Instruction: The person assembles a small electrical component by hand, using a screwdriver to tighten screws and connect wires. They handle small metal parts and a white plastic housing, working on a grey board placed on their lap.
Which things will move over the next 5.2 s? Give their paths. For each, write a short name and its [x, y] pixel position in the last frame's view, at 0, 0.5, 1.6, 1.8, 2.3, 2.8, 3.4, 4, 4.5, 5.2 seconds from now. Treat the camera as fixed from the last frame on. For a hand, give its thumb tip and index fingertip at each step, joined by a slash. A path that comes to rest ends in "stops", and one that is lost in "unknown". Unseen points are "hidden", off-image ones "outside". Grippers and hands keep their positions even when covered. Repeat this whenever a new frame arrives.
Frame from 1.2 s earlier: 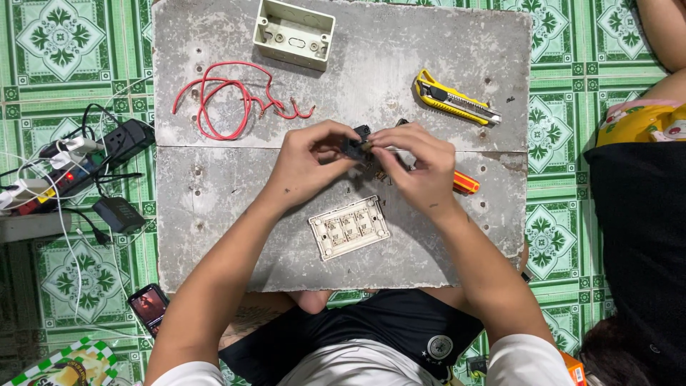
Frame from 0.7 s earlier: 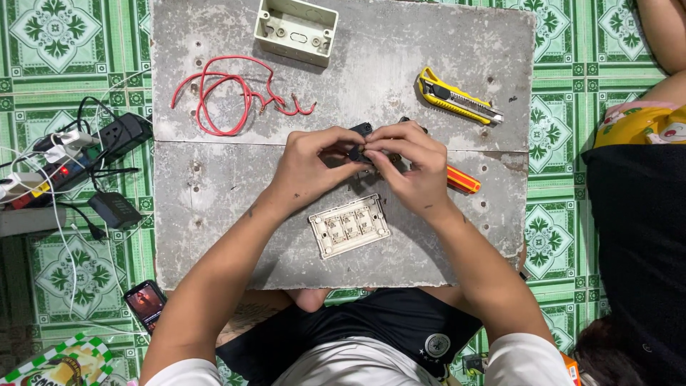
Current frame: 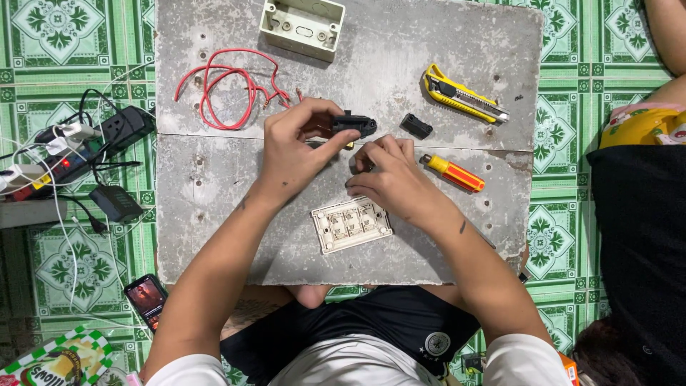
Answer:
black switch module: [353, 124] [362, 138] [366, 166] [367, 169] [367, 167] [368, 167] [350, 199] [348, 259] stops
metal screwdriver shaft: hidden hidden hidden hidden hidden hidden [452, 204] [393, 269] [383, 280] [387, 279]
left hand: [353, 131]/[340, 112] [365, 148]/[351, 127] [369, 182]/[367, 162] [368, 186]/[370, 169] [373, 187]/[370, 161] [374, 186]/[369, 163] [354, 215]/[344, 190] [351, 269]/[346, 253] [347, 272]/[346, 261] [349, 270]/[348, 258]
right hand: [350, 190]/[353, 184] [386, 155]/[384, 157] [376, 164]/[373, 169] [378, 168]/[372, 171] [376, 165]/[371, 170] [377, 168]/[375, 170] [456, 223]/[464, 211] [434, 281]/[417, 273] [417, 292]/[396, 282] [420, 290]/[411, 289]

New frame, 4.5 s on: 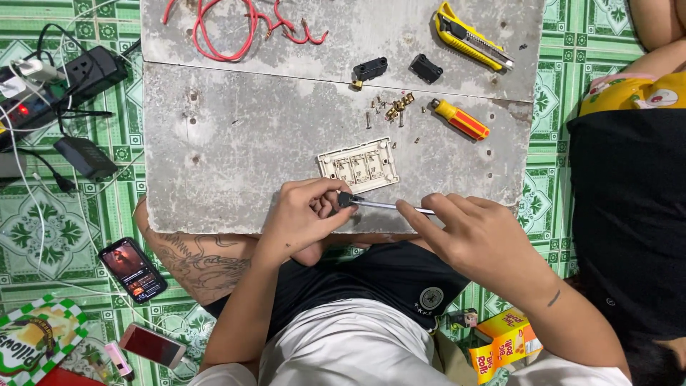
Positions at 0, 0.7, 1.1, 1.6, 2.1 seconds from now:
black switch module: [345, 199] [348, 200] [352, 198] [353, 192] [301, 144]
metal screwdriver shaft: [390, 206] [391, 208] [394, 206] [402, 196] [382, 156]
white plastic faceplate: [358, 166] [358, 166] [358, 166] [358, 166] [323, 152]
left hand: [347, 208]/[347, 195] [349, 207]/[349, 194] [354, 205]/[353, 191] [351, 203]/[354, 188] [308, 145]/[298, 131]
right hand: [425, 215]/[404, 206] [425, 217]/[416, 216] [428, 209]/[428, 218] [441, 200]/[437, 203] [389, 149]/[386, 138]

